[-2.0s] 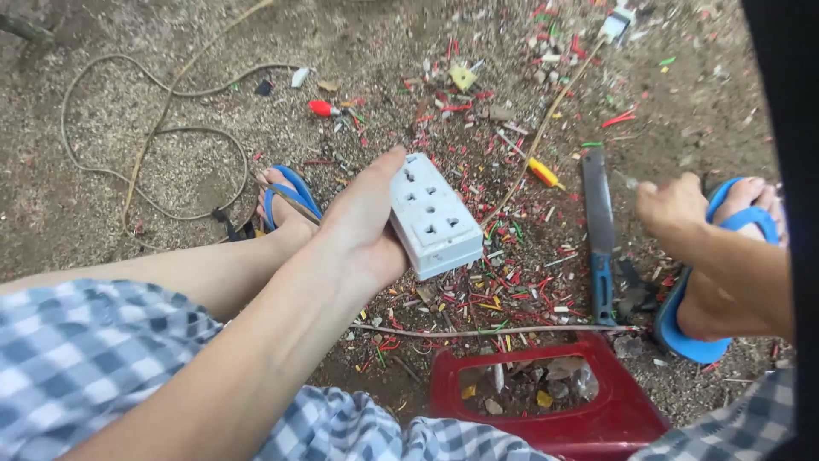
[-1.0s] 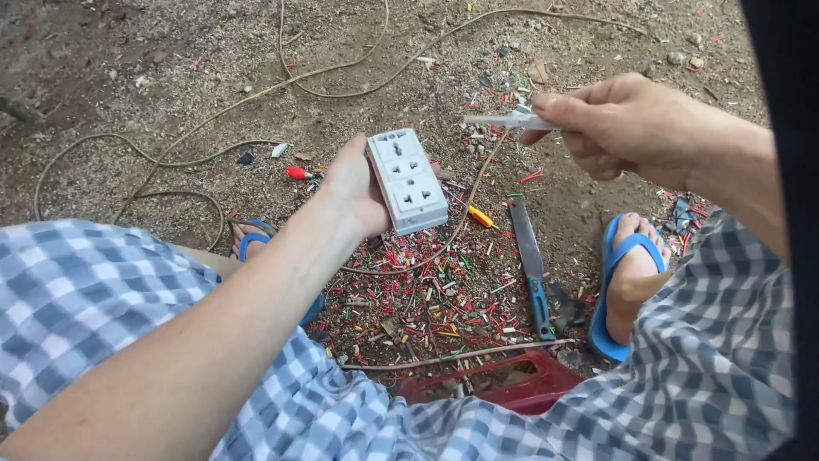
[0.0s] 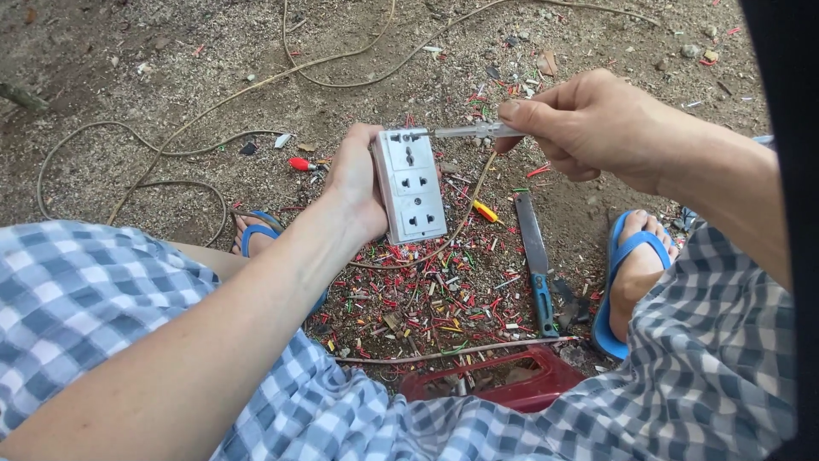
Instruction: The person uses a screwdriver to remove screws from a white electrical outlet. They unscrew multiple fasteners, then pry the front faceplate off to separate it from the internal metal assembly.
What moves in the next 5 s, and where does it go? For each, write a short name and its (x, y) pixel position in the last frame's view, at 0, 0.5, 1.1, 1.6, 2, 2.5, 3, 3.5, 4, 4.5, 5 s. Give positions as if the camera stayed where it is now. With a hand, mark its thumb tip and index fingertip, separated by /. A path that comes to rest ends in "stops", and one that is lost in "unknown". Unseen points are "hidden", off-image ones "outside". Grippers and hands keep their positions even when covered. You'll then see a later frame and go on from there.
white electrical outlet: (411, 184) (409, 189) (410, 209) (408, 208) (409, 218) (409, 220) (410, 217) (411, 223) (412, 225) stops
clear-handled screwdriver: (479, 131) (485, 137) (487, 152) (490, 144) (487, 159) (486, 166) (487, 170) (488, 170) (486, 168) (485, 164) (491, 152)
left hand: (383, 133)/(420, 145) (376, 138)/(407, 157) (378, 145)/(402, 170) (388, 150)/(406, 177) (398, 161)/(406, 187) (396, 159)/(409, 187) (408, 158)/(426, 178) (432, 173)/(422, 190) (426, 179)/(421, 193) (425, 178)/(421, 190) (426, 175)/(429, 192)
right hand: (498, 110)/(502, 159) (499, 118)/(504, 162) (498, 151)/(513, 162) (500, 154)/(504, 144) (499, 152)/(507, 157) (499, 167)/(495, 169) (501, 168)/(506, 171) (508, 171)/(511, 180) (497, 164)/(504, 175) (495, 161)/(496, 155) (498, 134)/(500, 118)

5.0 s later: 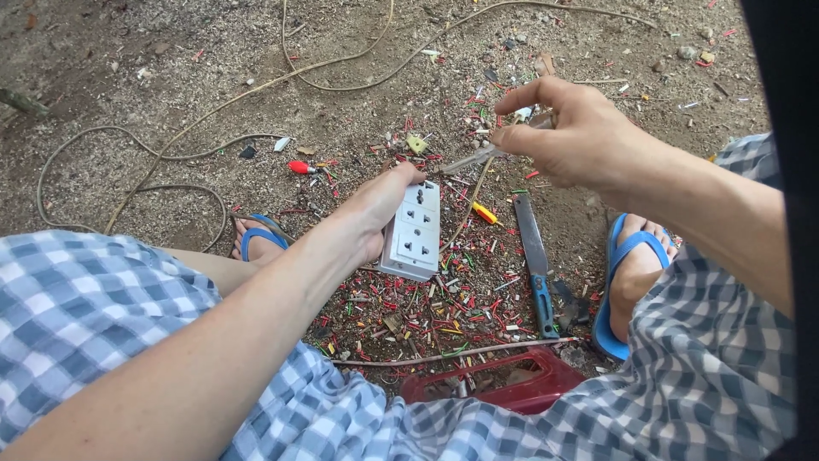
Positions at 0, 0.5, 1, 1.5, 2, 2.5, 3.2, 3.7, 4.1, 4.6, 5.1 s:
white electrical outlet: (413, 230) (416, 233) (417, 235) (417, 237) (418, 235) (418, 233) (416, 219) (425, 216) (449, 228) stops
clear-handled screwdriver: (486, 152) (498, 155) (496, 160) (491, 163) (483, 155) (482, 155) (471, 147) (552, 111) (495, 162) (520, 199) (543, 232)
left hand: (422, 177)/(426, 194) (427, 184)/(423, 195) (429, 187)/(426, 200) (425, 190)/(425, 200) (426, 181)/(426, 198) (422, 179)/(429, 199) (414, 172)/(435, 185) (419, 165)/(436, 176) (446, 167)/(460, 184) (446, 164)/(462, 181) (453, 161)/(460, 182)
right hand: (493, 135)/(495, 119) (514, 107)/(497, 122) (505, 117)/(492, 130) (504, 138)/(493, 118) (496, 140)/(485, 111) (479, 119)/(476, 120) (475, 141)/(453, 118) outside/(586, 45) (448, 200)/(445, 183) (444, 184)/(454, 173) (464, 178)/(464, 175)

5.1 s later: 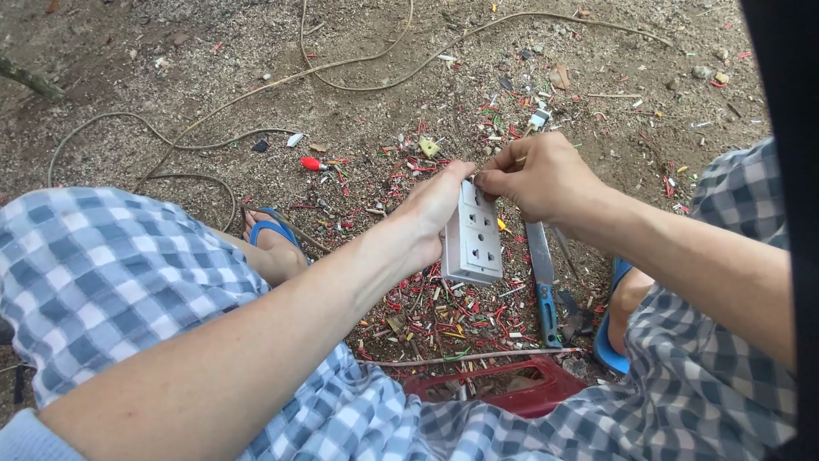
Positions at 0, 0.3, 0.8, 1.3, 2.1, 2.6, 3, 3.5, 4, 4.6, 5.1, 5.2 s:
white electrical outlet: (472, 230) (463, 224) (444, 217) (438, 231) (427, 179) (430, 163) (439, 163) (427, 146) (439, 186) (450, 177) stops
clear-handled screwdriver: (561, 239) (579, 225) (591, 220) (636, 252) (559, 209) (564, 183) (551, 190) (557, 187) (591, 74) (514, 106) stops
left hand: (476, 164)/(479, 186) (469, 163)/(468, 185) (431, 158)/(441, 179) (429, 176)/(439, 192) (410, 125)/(431, 142) (428, 132)/(432, 122) (419, 120)/(461, 122) (419, 109)/(470, 107) (435, 148)/(441, 154) (454, 143)/(458, 146) stops
right hand: (485, 182)/(484, 179) (483, 169)/(488, 164) (555, 158)/(553, 152) (637, 206)/(642, 206) (550, 165)/(550, 161) (506, 121)/(489, 127) (491, 122)/(505, 127) (479, 104)/(485, 134) (607, 30)/(604, 36) (523, 14)/(531, 77) (511, 10)/(516, 61) (506, 15)/(515, 87)

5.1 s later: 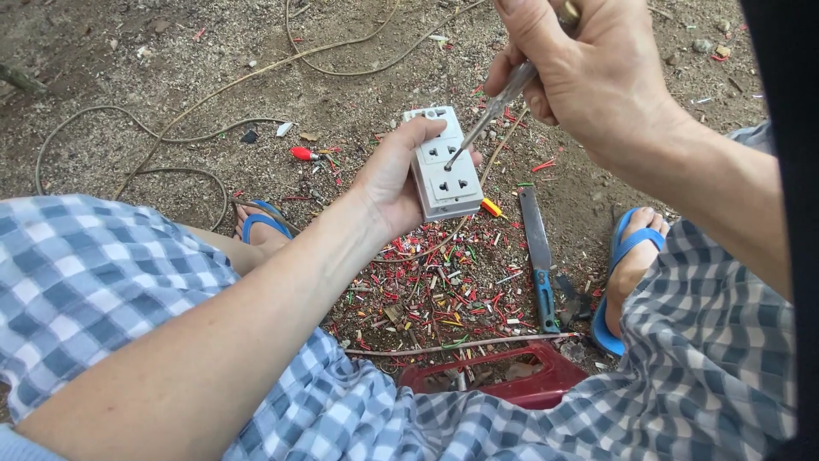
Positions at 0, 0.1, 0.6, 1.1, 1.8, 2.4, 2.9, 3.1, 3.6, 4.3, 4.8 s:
white electrical outlet: (443, 164) (442, 166) (435, 190) (440, 195) (435, 190) (436, 192) (436, 194) (434, 197) (433, 199) (432, 234) (417, 219)
clear-handled screwdriver: (509, 90) (508, 93) (489, 127) (490, 134) (493, 115) (488, 127) (481, 139) (480, 145) (484, 152) (476, 172) (474, 176)
left hand: (444, 128)/(447, 128) (444, 130)/(446, 129) (439, 146)/(445, 159) (444, 146)/(455, 159) (437, 142)/(449, 156) (441, 143)/(452, 155) (442, 144)/(455, 159) (443, 148)/(454, 161) (442, 154)/(453, 162) (455, 194)/(464, 216) (437, 182)/(440, 199)
right hand: outside/(508, 41) outside/(507, 69) (472, 74)/(476, 96) (492, 109)/(482, 82) (477, 75)/(483, 80) (474, 99)/(479, 79) (478, 123)/(466, 92) (470, 137)/(460, 103) (472, 146)/(465, 122) (449, 120)/(481, 141) (457, 165)/(483, 164)

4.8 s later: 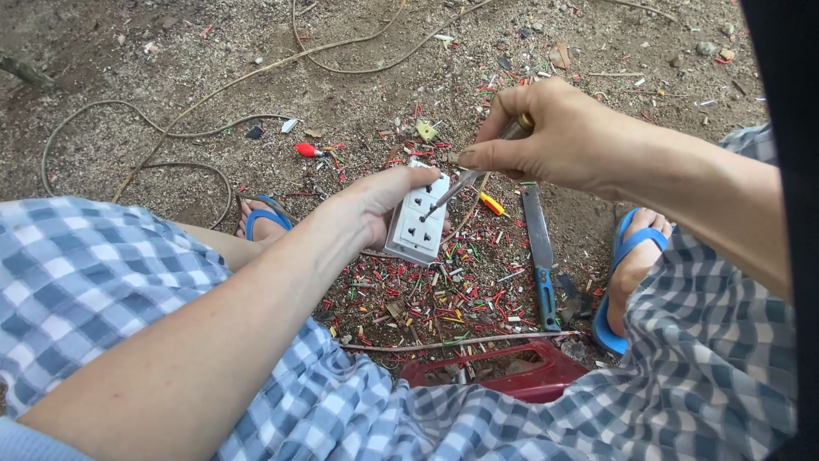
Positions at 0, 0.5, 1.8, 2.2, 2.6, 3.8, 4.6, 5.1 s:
white electrical outlet: (418, 214) (419, 220) (424, 222) (428, 218) (422, 212) (426, 215) (437, 224) (428, 215)
clear-handled screwdriver: (476, 170) (482, 175) (477, 181) (482, 171) (473, 157) (455, 145) (439, 170) (439, 152)
left hand: (439, 177)/(442, 194) (438, 181)/(438, 195) (444, 185)/(448, 201) (449, 203)/(447, 204) (439, 192)/(439, 192) (432, 163)/(442, 185) (440, 175)/(455, 191) (428, 161)/(444, 182)
right hand: (459, 159)/(485, 158) (463, 136)/(482, 163) (478, 152)/(472, 133) (482, 138)/(480, 119) (461, 135)/(485, 133) (455, 93)/(461, 122) (406, 140)/(445, 157) (404, 117)/(456, 141)

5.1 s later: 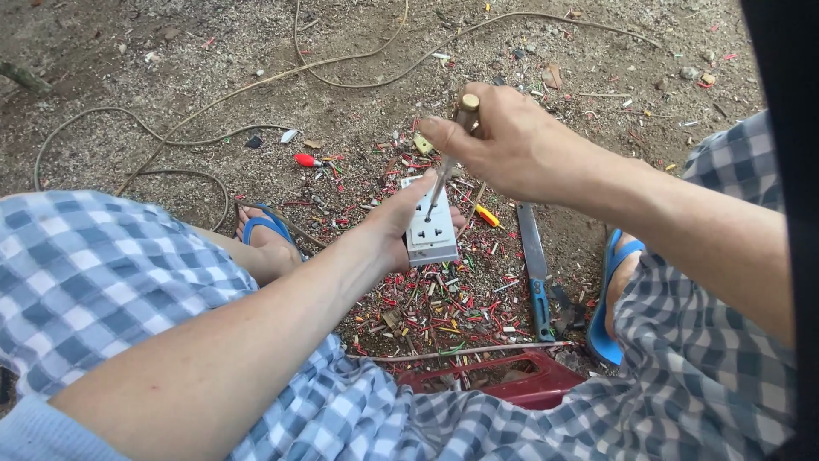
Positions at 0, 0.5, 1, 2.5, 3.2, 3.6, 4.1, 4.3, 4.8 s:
white electrical outlet: (430, 222) (427, 215) (427, 214) (430, 197) (432, 195) (432, 196) (433, 204) stops
clear-handled screwdriver: (449, 159) (459, 159) (453, 158) (485, 123) (478, 136) (476, 138) (472, 156) stops
left hand: (432, 170)/(446, 191) (411, 162)/(445, 184) (413, 162)/(448, 185) (405, 146)/(435, 163) (406, 144)/(436, 160) (409, 143)/(439, 162) (409, 153)/(439, 173) stops
right hand: (417, 125)/(465, 149) (435, 131)/(460, 152) (457, 147)/(443, 152) (468, 79)/(492, 119) (458, 91)/(488, 128) (455, 95)/(487, 133) (477, 147)/(473, 148) (450, 128)/(480, 146) (479, 129)/(479, 119)

